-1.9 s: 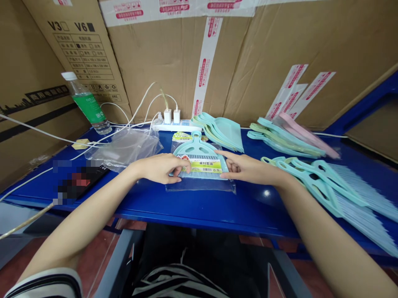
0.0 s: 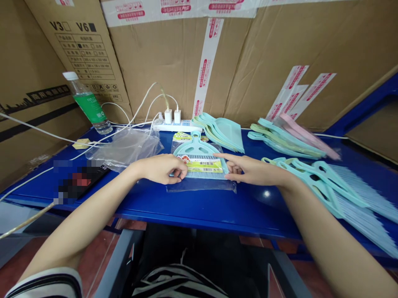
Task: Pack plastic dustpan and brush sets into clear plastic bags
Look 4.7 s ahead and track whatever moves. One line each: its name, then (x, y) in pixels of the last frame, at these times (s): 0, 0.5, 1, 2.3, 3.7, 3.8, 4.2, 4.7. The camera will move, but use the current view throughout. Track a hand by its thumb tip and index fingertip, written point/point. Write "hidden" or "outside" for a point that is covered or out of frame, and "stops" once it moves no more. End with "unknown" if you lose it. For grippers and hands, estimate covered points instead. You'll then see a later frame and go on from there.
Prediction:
left hand: (178, 180)/(179, 183) (178, 180)/(179, 185) (178, 181)/(181, 184) (177, 183)/(184, 184) (178, 181)/(184, 183) (182, 181)/(184, 184) (190, 189)/(183, 185) (177, 191)/(182, 184)

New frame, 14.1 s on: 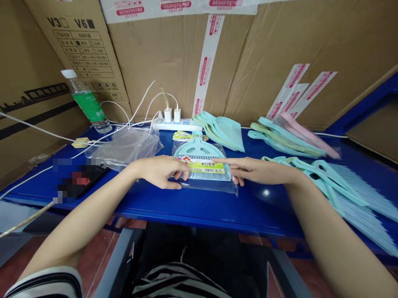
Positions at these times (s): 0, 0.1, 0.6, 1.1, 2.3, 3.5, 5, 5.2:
right hand: (227, 173)/(207, 162) (228, 172)/(207, 161) (226, 172)/(208, 154) stops

